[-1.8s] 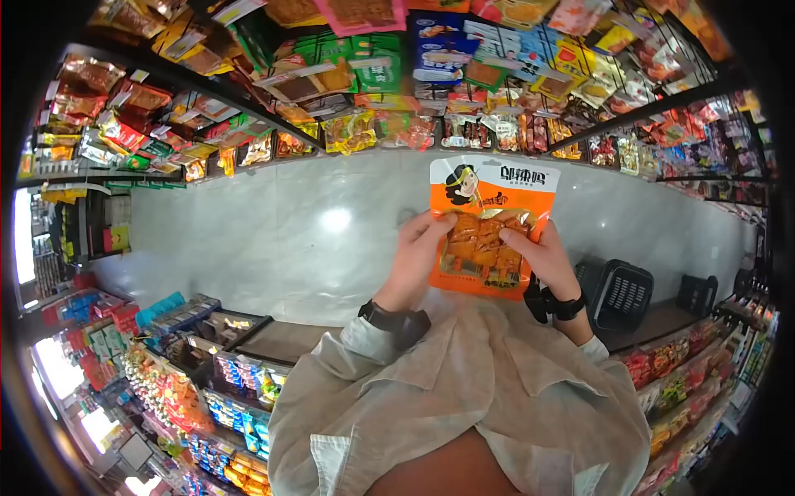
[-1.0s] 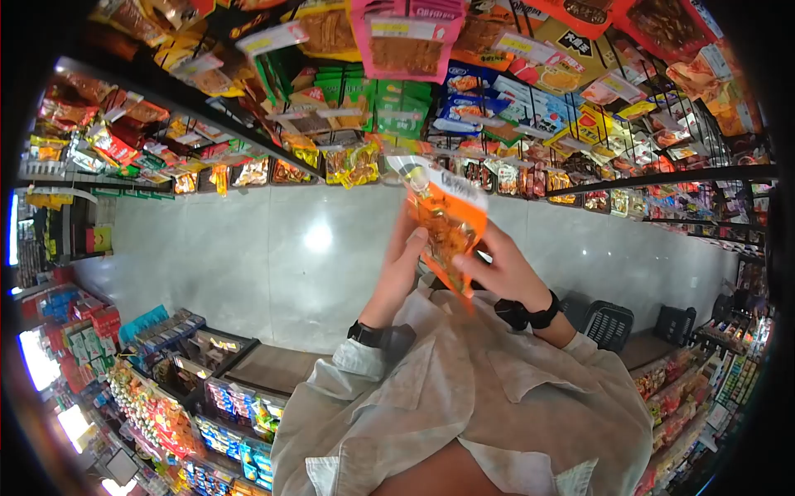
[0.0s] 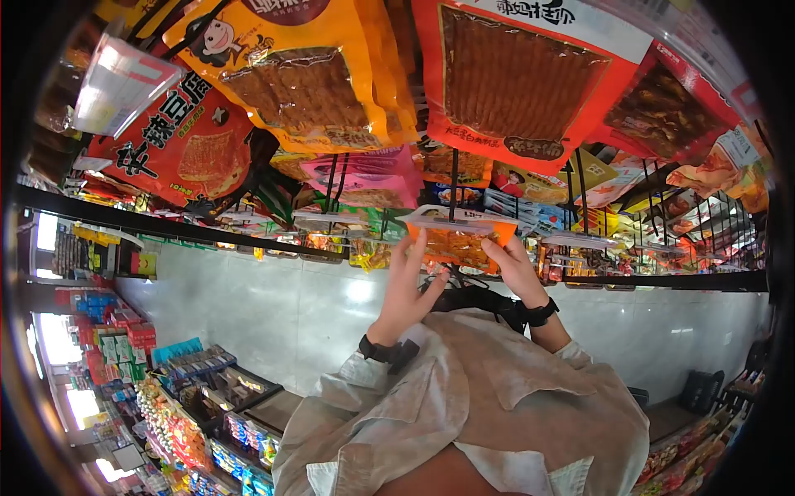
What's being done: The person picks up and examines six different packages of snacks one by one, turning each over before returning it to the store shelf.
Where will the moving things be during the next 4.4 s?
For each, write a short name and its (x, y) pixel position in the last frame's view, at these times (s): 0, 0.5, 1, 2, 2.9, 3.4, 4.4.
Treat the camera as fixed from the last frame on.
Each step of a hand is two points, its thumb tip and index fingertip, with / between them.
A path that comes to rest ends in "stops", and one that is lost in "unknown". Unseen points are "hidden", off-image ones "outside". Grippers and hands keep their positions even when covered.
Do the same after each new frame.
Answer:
orange and white dried tofu packet: (457, 242) (457, 236) (467, 176) (456, 158) (456, 158) (456, 158) hidden
left hand: (442, 277)/(420, 231) (438, 272)/(418, 227) (445, 218)/(424, 169) (426, 358)/(430, 344) (563, 418)/(566, 408) (622, 381)/(623, 373) (699, 327)/(699, 321)
right hand: (485, 240)/(478, 231) (483, 237)/(477, 231) (489, 192)/(498, 178) (488, 429)/(483, 426) (510, 456)/(504, 454) (578, 443)/(570, 444) (661, 393)/(662, 392)

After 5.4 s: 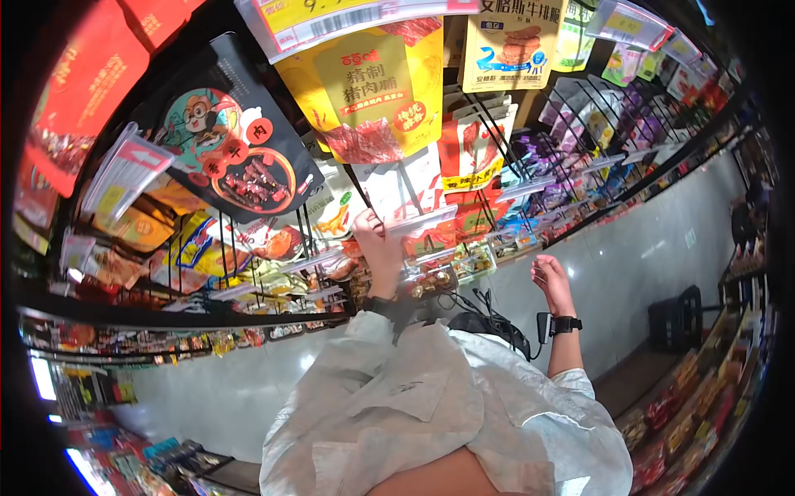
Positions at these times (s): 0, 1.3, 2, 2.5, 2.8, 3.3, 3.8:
white and red checkered pork pouch: (406, 201) (458, 299) (452, 333) (503, 323) (570, 306) (601, 293) (580, 296)
left hand: (390, 218)/(375, 213) (468, 332)/(464, 318) (445, 377)/(452, 363) (493, 366)/(493, 355) (567, 362)/(559, 329) (588, 348)/(588, 337) (560, 358)/(560, 342)
right hand: (542, 262)/(538, 259) (501, 327)/(487, 295) (465, 373)/(465, 342) (518, 360)/(524, 322) (560, 359)/(559, 315) (624, 302)/(598, 301) (587, 310)/(571, 302)

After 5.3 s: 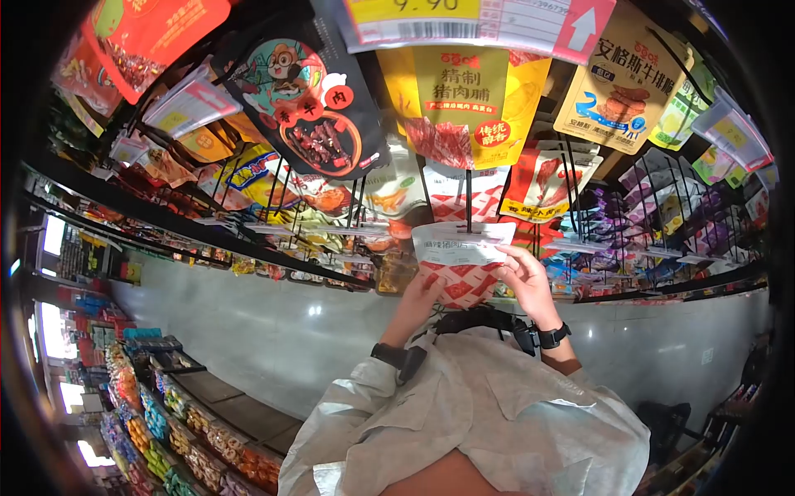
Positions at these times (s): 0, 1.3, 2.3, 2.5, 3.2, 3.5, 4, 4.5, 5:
white and red checkered pork pouch: (462, 262) (466, 207) stops
red and yellow spicy fish pouch: (548, 181) (548, 181) (548, 181) (548, 181) (548, 181) (545, 182) (545, 194) (579, 253) (580, 327)
left hand: (441, 277)/(445, 270) (431, 257)/(422, 242) (403, 346)/(403, 346) (424, 355)/(421, 356) (525, 270)/(524, 261) (531, 216)/(505, 191) (534, 223)/(533, 219) (539, 272)/(543, 265) (537, 350)/(540, 339)
right hand: (499, 273)/(496, 247) (504, 296)/(504, 281) (561, 409)/(562, 406) (552, 419)/(551, 416) (582, 403)/(580, 399) (584, 387)/(580, 386) (583, 374)/(583, 374) (612, 352)/(611, 348) (613, 357)/(611, 352)

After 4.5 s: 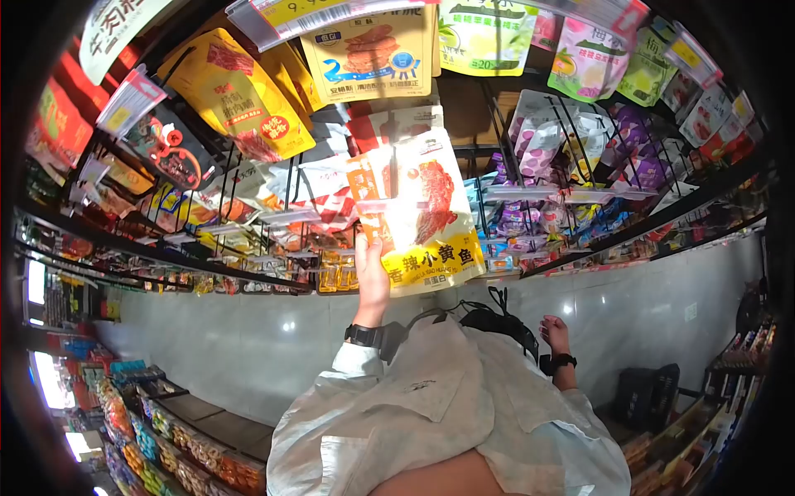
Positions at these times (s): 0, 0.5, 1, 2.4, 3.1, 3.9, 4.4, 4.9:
red and yellow spicy fish pouch: (416, 213) (425, 288) (448, 356) (383, 379) (510, 327) (406, 245) (415, 235) (410, 233)
left hand: (376, 240)/(383, 232) (386, 318)/(391, 307) (409, 378)/(415, 366) (375, 400)/(395, 381) (477, 365)/(447, 337) (379, 277)/(352, 244) (376, 262)/(358, 231) (374, 259)/(355, 228)
right hand: (546, 321)/(544, 318) (536, 327)/(534, 322) (478, 380)/(464, 359) (418, 420)/(421, 373) (528, 340)/(516, 327) (440, 251)/(441, 231) (446, 239)/(449, 227) (439, 231)/(441, 220)

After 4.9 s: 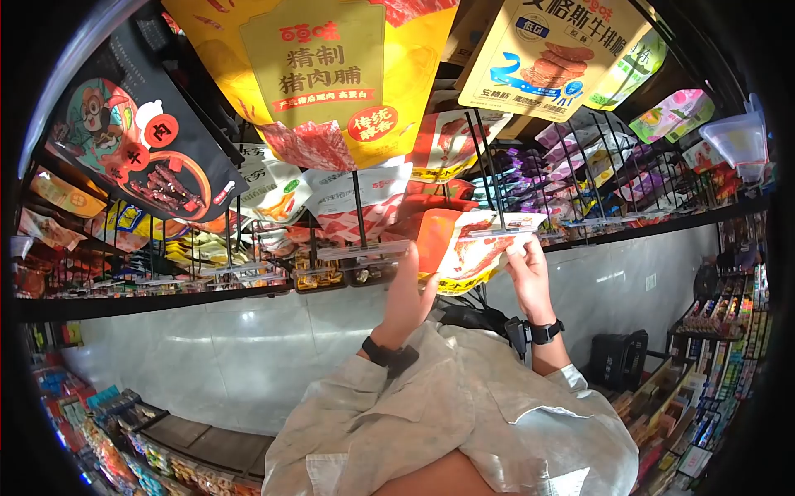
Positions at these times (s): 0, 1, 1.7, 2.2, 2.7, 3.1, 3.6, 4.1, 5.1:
red and yellow spicy fish pouch: (473, 248) (459, 170) (457, 164) stops
orange mini sausage pouch: hidden hidden hidden hidden (382, 240) (382, 240) (382, 240) (382, 240) (389, 272)
left hand: (435, 279)/(411, 245) (447, 212)/(418, 171) (438, 290)/(436, 271) (439, 326)/(435, 310) (373, 427)/(367, 424) (377, 419)/(373, 413) (360, 432)/(354, 432) (336, 412)/(340, 410) (347, 413)/(348, 410)
right hand: (509, 248)/(510, 236) (494, 157)/(493, 151) (503, 245)/(500, 240) (514, 310)/(512, 302) (517, 366)/(516, 369) (503, 358)/(501, 356) (477, 360)/(476, 355) (443, 312)/(441, 308) (405, 271)/(402, 266)

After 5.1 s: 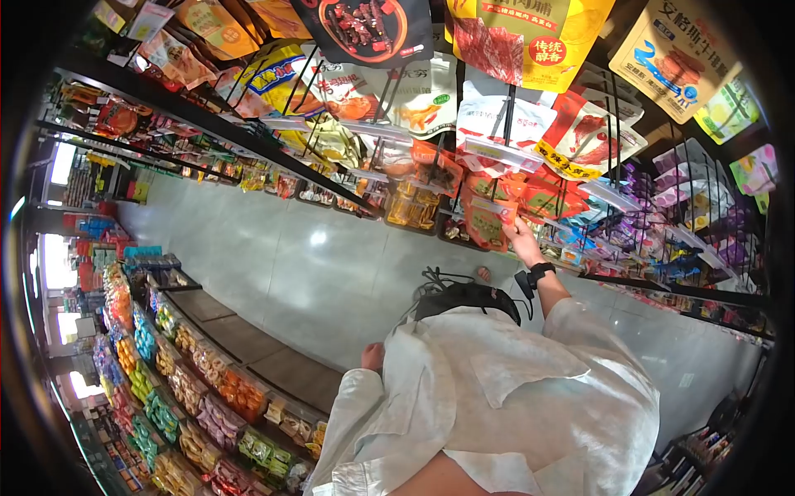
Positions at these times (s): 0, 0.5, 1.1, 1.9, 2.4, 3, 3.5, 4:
orange mini sausage pouch: (489, 222) (493, 264) (469, 327) (581, 365) (584, 361) (535, 301) (518, 260) (493, 222)
left hand: (381, 343)/(382, 342) (360, 323)/(362, 320) (435, 360)/(446, 343) (560, 413)/(563, 390) (561, 405)/(565, 383) (449, 348)/(446, 320) (405, 323)/(404, 308) (424, 310)/(419, 297)
right hand: (504, 226)/(502, 222) (509, 270)/(508, 262) (486, 353)/(495, 326) (577, 409)/(583, 389) (576, 403)/(581, 386) (552, 319)/(553, 305) (532, 268)/(530, 264) (510, 228)/(507, 224)

